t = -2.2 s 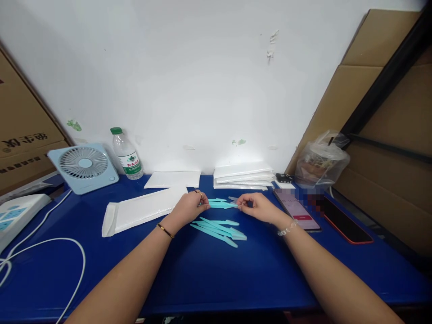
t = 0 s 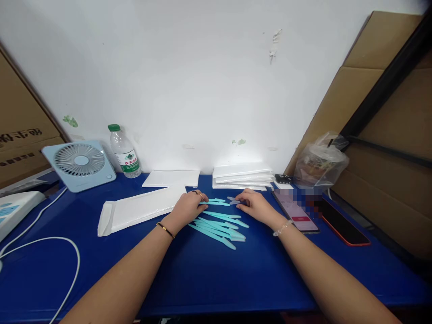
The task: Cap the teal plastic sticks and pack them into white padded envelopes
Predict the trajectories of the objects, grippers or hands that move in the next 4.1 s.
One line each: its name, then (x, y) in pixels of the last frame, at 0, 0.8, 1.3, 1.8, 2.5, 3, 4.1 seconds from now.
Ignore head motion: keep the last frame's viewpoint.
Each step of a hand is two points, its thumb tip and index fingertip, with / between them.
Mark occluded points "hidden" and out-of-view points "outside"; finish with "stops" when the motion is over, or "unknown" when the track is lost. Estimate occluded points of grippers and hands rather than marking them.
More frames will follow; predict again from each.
bunch of teal plastic sticks: (219, 229) (219, 229) (219, 229) (221, 231) (227, 263) (223, 234) (263, 232)
left hand: (207, 207)/(207, 205) (209, 208)/(208, 209) (206, 202)/(206, 203) (218, 247)/(221, 211) (221, 261)/(220, 251) (232, 234)/(229, 228) (196, 235)/(195, 213)
right hand: (238, 204)/(237, 203) (233, 206)/(232, 210) (231, 203)/(230, 204) (225, 247)/(220, 208) (240, 260)/(231, 249) (221, 241)/(216, 217) (245, 209)/(247, 216)

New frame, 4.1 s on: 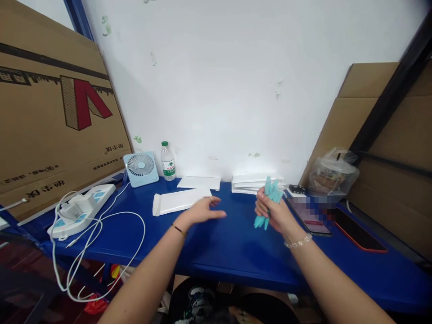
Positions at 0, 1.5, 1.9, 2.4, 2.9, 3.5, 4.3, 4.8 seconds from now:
white padded envelope: (181, 201) (233, 202) (242, 189) (228, 190) (226, 202) (227, 201) (253, 174) (255, 173)
bunch of teal plastic sticks: (268, 203) (281, 194) (276, 172) hidden hidden hidden hidden hidden
left hand: (223, 215)/(220, 204) (232, 211)/(237, 194) (246, 201)/(242, 182) (232, 187)/(229, 174) (223, 190)/(230, 184) (228, 185)/(230, 182) (191, 180)/(190, 180) (193, 181)/(195, 184)
right hand: (258, 195)/(259, 201) (270, 188)/(272, 192) (271, 162)/(265, 167) (236, 148)/(232, 147) (226, 180)/(221, 174) (226, 178)/(231, 178) (258, 167)/(262, 163) (215, 186)/(214, 185)

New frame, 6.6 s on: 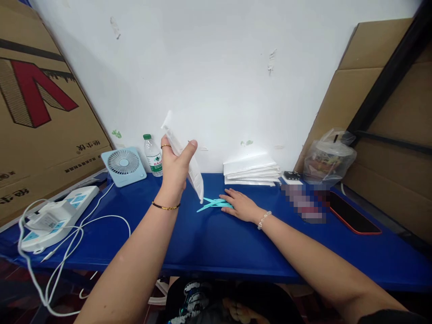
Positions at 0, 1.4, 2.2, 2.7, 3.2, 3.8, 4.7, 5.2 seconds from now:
white padded envelope: (184, 160) (193, 185) stops
bunch of teal plastic sticks: (216, 203) (234, 210) stops
left hand: (197, 144)/(180, 129) (227, 207)/(221, 205) (231, 197)/(231, 193) (237, 206)/(232, 207) (230, 200)/(227, 196) (228, 199)/(226, 191) (227, 198)/(227, 198) (234, 201)/(233, 200)
right hand: (223, 210)/(220, 196) (240, 198)/(235, 196) (246, 192)/(247, 195) (243, 204)/(245, 204) (248, 203)/(250, 202) (253, 199)/(256, 199) (253, 198)/(254, 199) (246, 206)/(249, 206)

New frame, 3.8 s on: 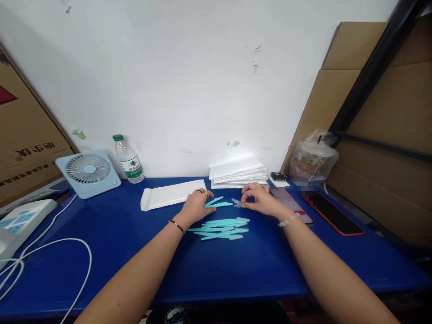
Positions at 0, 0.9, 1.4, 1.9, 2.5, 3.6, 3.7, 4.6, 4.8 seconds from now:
left hand: (215, 208)/(213, 198) (214, 206)/(214, 206) (221, 210)/(220, 209) (216, 210)/(216, 202) (219, 214)/(218, 215) (217, 206)/(215, 209) (218, 207)/(217, 208) (217, 218)/(214, 217) (214, 212)/(212, 212)
right hand: (242, 207)/(244, 206) (241, 205)/(243, 206) (234, 216)/(238, 215) (238, 209)/(242, 209) (235, 213)/(239, 213) (241, 207)/(243, 210) (240, 207)/(242, 210) unknown

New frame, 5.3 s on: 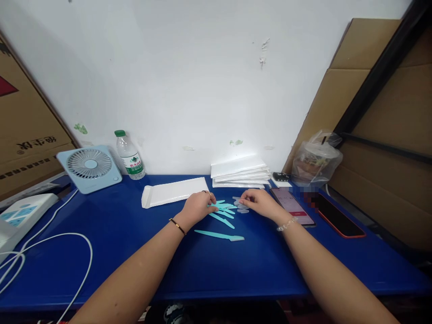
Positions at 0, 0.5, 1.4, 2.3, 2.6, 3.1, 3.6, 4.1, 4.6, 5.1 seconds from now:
teal plastic stick: (220, 235) (223, 220) hidden hidden hidden hidden hidden hidden hidden hidden
teal plastic stick: hidden hidden (217, 194) (221, 212) (216, 231) stops
teal plastic stick: hidden hidden hidden hidden hidden (219, 210) (221, 209) (221, 226) stops
left hand: (218, 210)/(214, 206) (221, 226)/(217, 224) (214, 196)/(208, 203) (224, 219)/(216, 223) (219, 224)/(220, 218) (216, 212)/(214, 213) (218, 213)/(216, 214) (218, 215)/(216, 209) (214, 210)/(212, 209) (213, 207)/(211, 206)
right hand: (242, 200)/(244, 204) (235, 223)/(238, 227) (244, 191)/(243, 193) (237, 200)/(236, 205) (246, 213)/(245, 212) (239, 212)/(241, 214) (237, 213)/(237, 214) (248, 208)/(244, 208) (243, 207)/(243, 210) (241, 205)/(241, 205)

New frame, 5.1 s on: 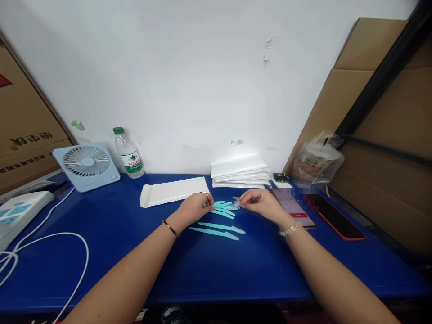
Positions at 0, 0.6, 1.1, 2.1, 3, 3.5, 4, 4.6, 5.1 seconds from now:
left hand: (213, 208)/(211, 207) (220, 219)/(217, 217) (211, 213)/(211, 212) (215, 209)/(213, 210) (213, 210)/(214, 207) (215, 209)/(213, 208) (217, 207)/(214, 207) (217, 205)/(219, 202) (215, 205)/(214, 207)
right hand: (242, 206)/(242, 205) (239, 211)/(237, 209) (256, 209)/(258, 209) (239, 211)/(235, 209) (245, 207)/(242, 205) (245, 210)/(247, 209) (239, 207)/(238, 208) (246, 202)/(244, 203) (245, 202)/(246, 204)

